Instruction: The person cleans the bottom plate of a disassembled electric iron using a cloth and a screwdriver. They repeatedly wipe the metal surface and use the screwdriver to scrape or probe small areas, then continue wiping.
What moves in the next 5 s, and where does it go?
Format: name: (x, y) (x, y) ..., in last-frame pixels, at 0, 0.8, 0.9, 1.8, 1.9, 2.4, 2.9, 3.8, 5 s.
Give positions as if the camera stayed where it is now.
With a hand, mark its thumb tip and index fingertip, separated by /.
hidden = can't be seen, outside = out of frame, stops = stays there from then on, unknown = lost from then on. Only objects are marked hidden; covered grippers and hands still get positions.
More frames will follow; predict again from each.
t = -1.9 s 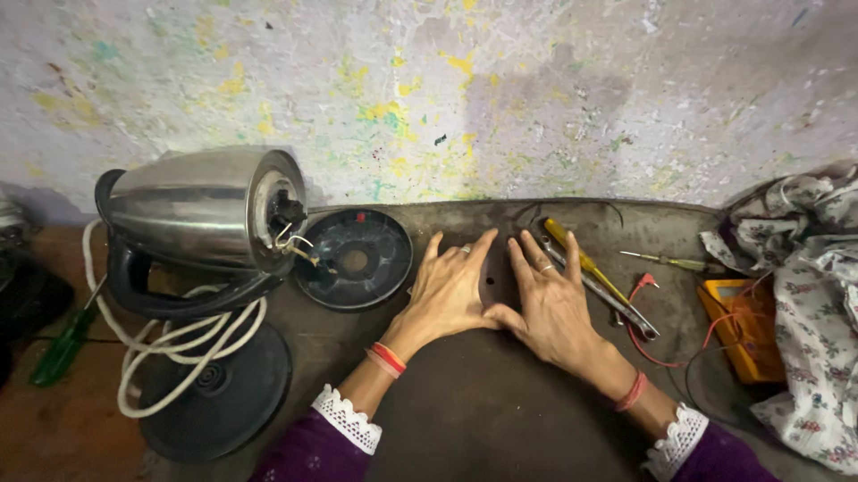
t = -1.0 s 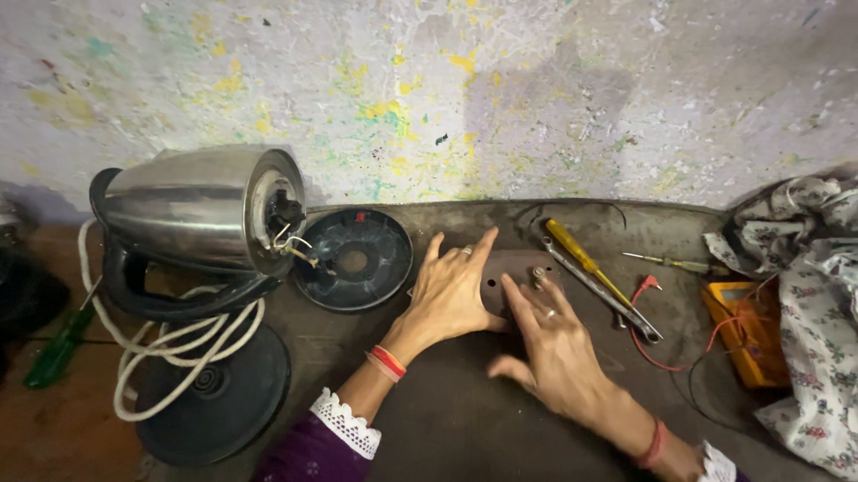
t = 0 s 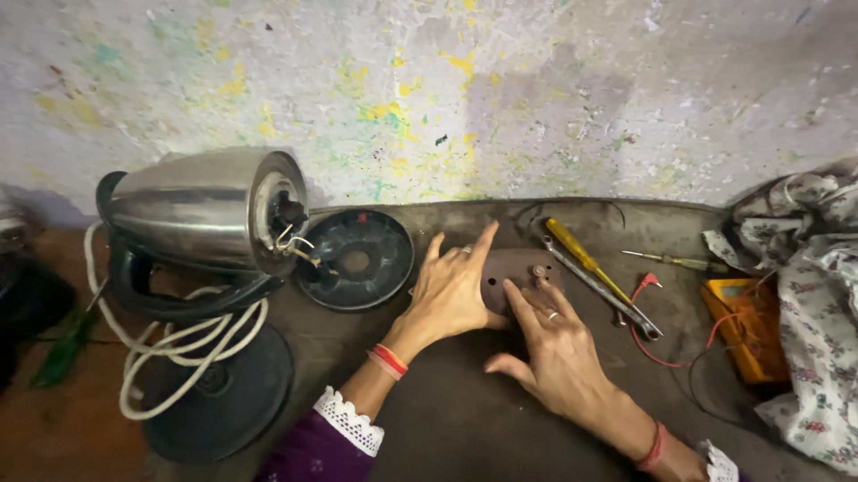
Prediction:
left hand: (506, 326)/(487, 221) (504, 325)/(490, 219) (503, 325)/(492, 219) (504, 330)/(485, 222) (512, 329)/(491, 218) (511, 328)/(485, 220) (509, 335)/(483, 222) (499, 321)/(486, 217) (479, 323)/(470, 213)
right hand: (483, 366)/(515, 282) (478, 321)/(508, 245) (474, 317)/(504, 244) (480, 337)/(511, 253) (474, 318)/(507, 239) (472, 315)/(506, 239) (474, 330)/(506, 251) (466, 350)/(493, 257) (468, 325)/(508, 226)

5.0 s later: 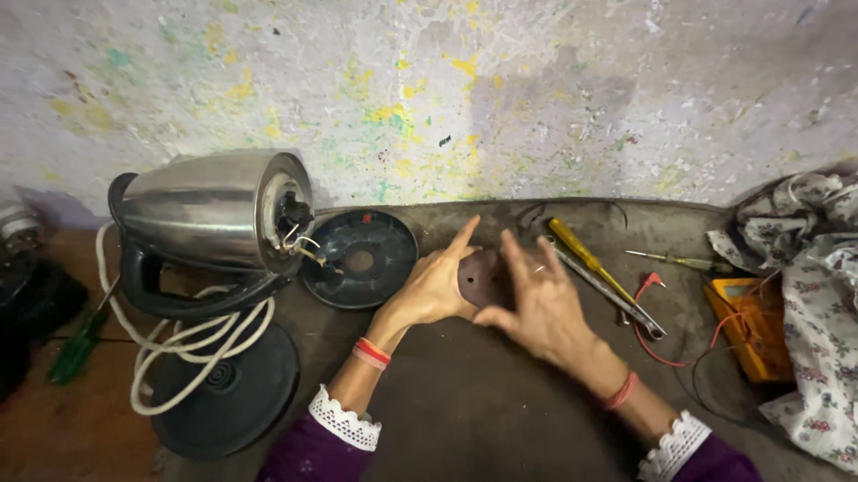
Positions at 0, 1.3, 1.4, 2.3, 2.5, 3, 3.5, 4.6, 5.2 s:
right hand: (470, 323)/(509, 226) (485, 376)/(520, 280) (481, 360)/(515, 267) (469, 367)/(496, 273) (474, 350)/(500, 274) (473, 354)/(501, 271) (469, 350)/(505, 268) (466, 336)/(498, 260) (467, 350)/(502, 272)

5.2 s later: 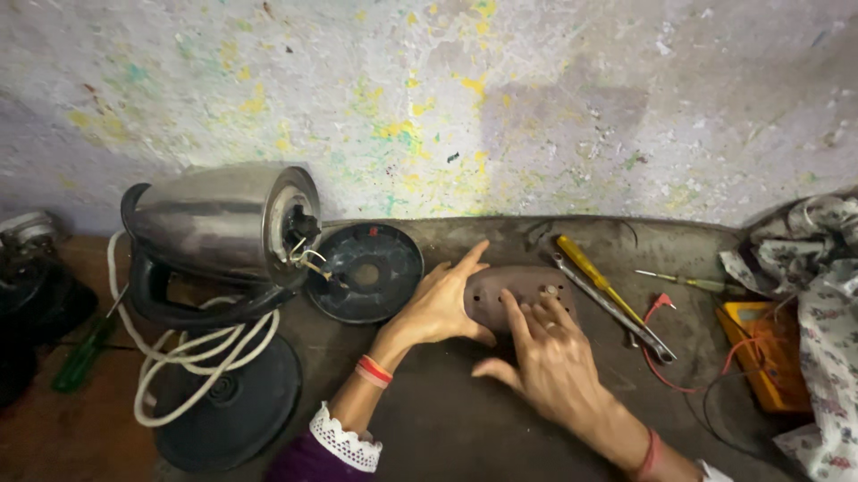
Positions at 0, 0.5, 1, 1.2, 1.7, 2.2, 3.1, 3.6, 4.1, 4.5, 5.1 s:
white floral cloth: (822, 321) (822, 321) (822, 321) (822, 321) (822, 321) (822, 321) (822, 321) (822, 321) (822, 321) (822, 321) outside
right hand: (475, 371)/(512, 292) (484, 359)/(514, 285) (483, 341)/(517, 271) (482, 350)/(516, 273) (475, 373)/(510, 285) (469, 354)/(504, 263) (489, 312)/(538, 240) (469, 334)/(516, 258) (545, 346)/(519, 307) (664, 300)/(674, 264) (799, 451)/(795, 418)

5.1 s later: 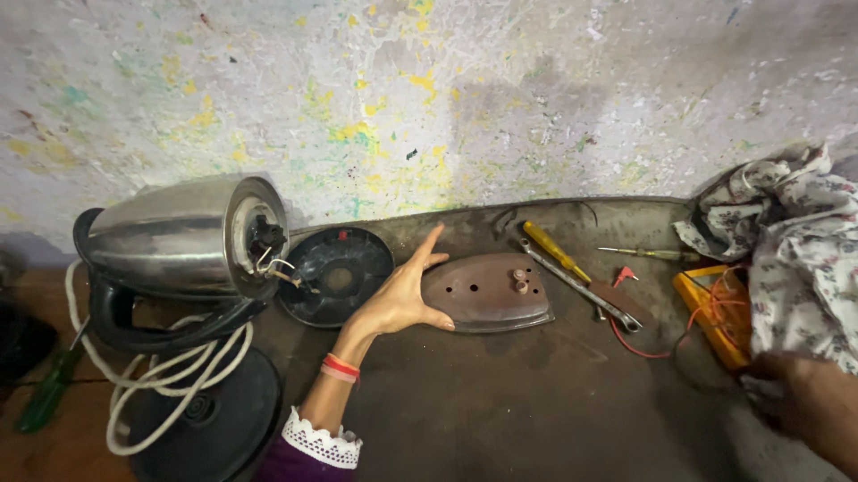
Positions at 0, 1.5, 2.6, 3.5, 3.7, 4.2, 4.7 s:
white floral cloth: (798, 274) (682, 267) (706, 264) (714, 272) (714, 270) stops
left hand: (449, 328)/(437, 223) (462, 332)/(454, 255) (457, 334)/(442, 230) (457, 334)/(447, 239) (459, 335)/(448, 237) (458, 333)/(454, 254) (458, 331)/(455, 253)
right hand: (756, 398)/(751, 367) (473, 307)/(482, 258) (498, 262)/(492, 241) (492, 285)/(496, 247) (537, 267)/(528, 249) (567, 325)/(539, 295) (564, 293)/(523, 255)

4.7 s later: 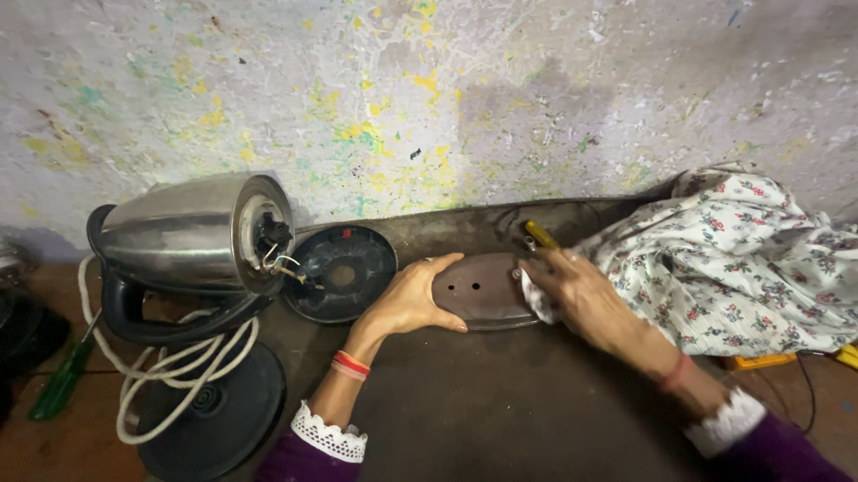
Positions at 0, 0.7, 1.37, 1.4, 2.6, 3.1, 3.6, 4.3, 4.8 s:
white floral cloth: (721, 268) (770, 250) (736, 259) stops
brown sandpaper strip: hidden (618, 298) (618, 298) (618, 298) hidden (495, 280) (472, 310) (455, 280) (455, 281)
left hand: (462, 330)/(460, 253) (463, 329)/(459, 253) (465, 330)/(461, 254) (465, 330)/(461, 254) (465, 331)/(458, 248) (463, 332)/(458, 248) (450, 329)/(452, 239) (429, 319)/(438, 252) (444, 324)/(436, 260)
right hand: (567, 294)/(526, 256) (762, 240)/(757, 235) (651, 251)/(659, 244) (639, 258)/(643, 249) (611, 277)/(607, 244) (515, 289)/(512, 275) (514, 303)/(495, 285) (468, 356)/(460, 282) (465, 356)/(463, 287)

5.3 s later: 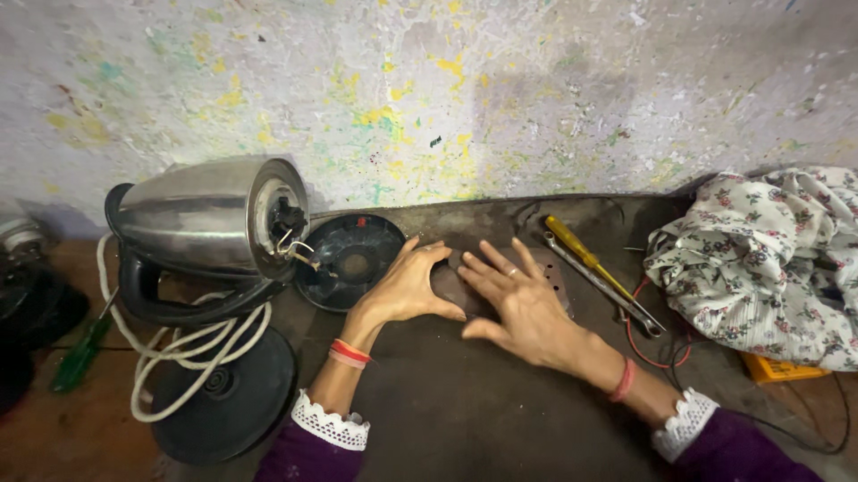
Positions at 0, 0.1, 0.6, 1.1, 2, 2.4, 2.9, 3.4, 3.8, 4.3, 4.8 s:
yellow screwdriver: (587, 258) (587, 258) (587, 258) (598, 206) (611, 204) (611, 204) (590, 207) (598, 207) (600, 211) (580, 215) (559, 225)
right hand: (462, 336)/(465, 268) (451, 341)/(461, 270) (569, 237)/(573, 220) (585, 220)/(597, 199) (587, 218)/(602, 196) (589, 214)/(601, 194) (598, 208)/(606, 181) (589, 227)/(587, 207) (576, 225)/(578, 211) (588, 217)/(602, 188) (582, 222)/(607, 201)

